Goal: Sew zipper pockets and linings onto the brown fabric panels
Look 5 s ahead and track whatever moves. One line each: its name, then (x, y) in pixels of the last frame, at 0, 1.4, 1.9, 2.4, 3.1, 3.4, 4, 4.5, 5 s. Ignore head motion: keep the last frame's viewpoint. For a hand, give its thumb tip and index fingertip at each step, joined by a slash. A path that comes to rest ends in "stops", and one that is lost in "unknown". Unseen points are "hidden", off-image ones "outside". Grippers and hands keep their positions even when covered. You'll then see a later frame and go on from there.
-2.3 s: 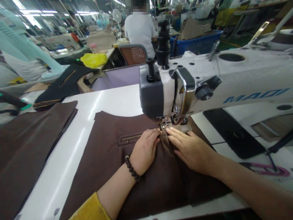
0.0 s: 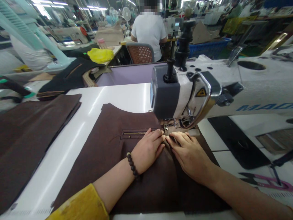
brown fabric panel with zipper pocket: (134, 153) (133, 151) (133, 149) (133, 146) (135, 147) stops
left hand: (163, 145)/(166, 140) (164, 140)/(166, 137) (163, 136)/(164, 136) (162, 136)/(166, 133) (168, 153)/(169, 145) (170, 165)/(172, 152) (172, 165)/(172, 158) (169, 165)/(171, 164) (165, 160)/(172, 156)
right hand: (174, 148)/(166, 138) (175, 145)/(166, 139) (175, 141)/(166, 133) (177, 143)/(168, 136) (177, 153)/(168, 146) (179, 155)/(169, 146) (192, 201)/(179, 187) (191, 201)/(179, 187) (185, 199)/(175, 178)

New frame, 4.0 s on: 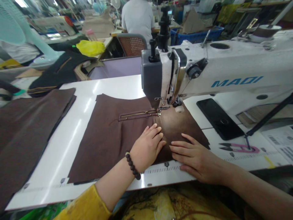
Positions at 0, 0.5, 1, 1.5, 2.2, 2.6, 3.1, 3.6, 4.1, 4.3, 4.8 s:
left hand: (164, 141)/(164, 136) (162, 142)/(163, 141) (158, 138)/(164, 134) (159, 137)/(165, 133) (162, 146)/(164, 138) (163, 145)/(164, 133) (163, 144)/(163, 132) (161, 145)/(163, 135) stops
right hand: (180, 165)/(170, 157) (179, 164)/(169, 156) (174, 165)/(167, 151) (171, 167)/(170, 156) (181, 167)/(172, 158) (176, 169)/(169, 157) (172, 142)/(164, 131) (168, 135)/(160, 127) stops

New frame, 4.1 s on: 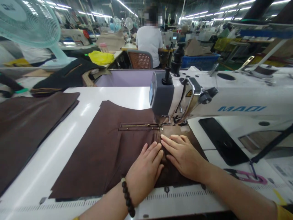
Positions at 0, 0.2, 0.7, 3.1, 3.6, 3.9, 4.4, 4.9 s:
brown fabric panel with zipper pocket: (131, 144) (132, 144) (132, 143) (135, 138) stops
small black label: hidden hidden hidden hidden hidden outside (193, 156) (173, 151)
right hand: (169, 154)/(161, 143) (169, 154)/(161, 143) (169, 153)/(161, 143) outside outside outside (197, 153)/(197, 151) (177, 147)/(175, 147)

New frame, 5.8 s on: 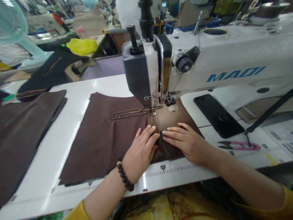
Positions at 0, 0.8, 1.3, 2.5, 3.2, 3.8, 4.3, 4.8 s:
right hand: (177, 142)/(163, 140) (177, 142)/(162, 140) (181, 142)/(166, 139) (177, 166)/(162, 160) (177, 160)/(162, 154) (174, 145)/(162, 138) (178, 141)/(166, 132) (174, 146)/(162, 139)

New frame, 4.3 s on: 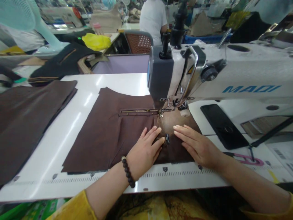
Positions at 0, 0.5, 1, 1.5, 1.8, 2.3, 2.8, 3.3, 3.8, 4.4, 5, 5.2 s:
brown fabric panel with zipper pocket: (132, 126) (133, 127) (132, 126) (132, 126) (132, 125) (133, 120) (133, 115) (134, 111) (134, 108) (134, 107) stops
small black label: (168, 139) (167, 139) (167, 140) (167, 140) (166, 139) (165, 133) (164, 128) (163, 123) (162, 119) (162, 117) (162, 116) (162, 115)
left hand: (159, 146)/(165, 140) (159, 146)/(165, 140) (158, 146)/(164, 140) (157, 146)/(164, 140) (157, 146)/(164, 139) (156, 140)/(162, 134) (156, 133)/(161, 128) (156, 128)/(161, 124) (156, 124)/(158, 123) (156, 123)/(159, 122) stops
right hand: (183, 145)/(173, 135) (178, 150)/(167, 141) (178, 152)/(166, 146) (177, 152)/(165, 145) (177, 151)/(165, 145) (175, 144)/(163, 139) (174, 138)/(163, 133) (173, 132)/(163, 128) (172, 128)/(162, 124) (170, 138)/(161, 131) (169, 140)/(160, 133) (168, 138)/(160, 131)

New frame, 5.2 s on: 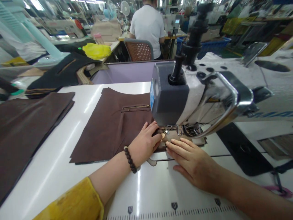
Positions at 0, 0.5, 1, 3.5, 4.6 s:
brown fabric panel with zipper pocket: (136, 121) (136, 120) (137, 115) (110, 166) (101, 177)
small black label: (167, 131) hidden hidden (146, 178) (135, 189)
left hand: (160, 140)/(163, 139) (160, 138)/(161, 139) (159, 131)/(161, 132) (132, 192)/(132, 168) outside/(50, 192)
right hand: (176, 162)/(166, 152) (174, 163)/(168, 150) (172, 155)/(167, 142) outside/(192, 199) (157, 210)/(139, 201)

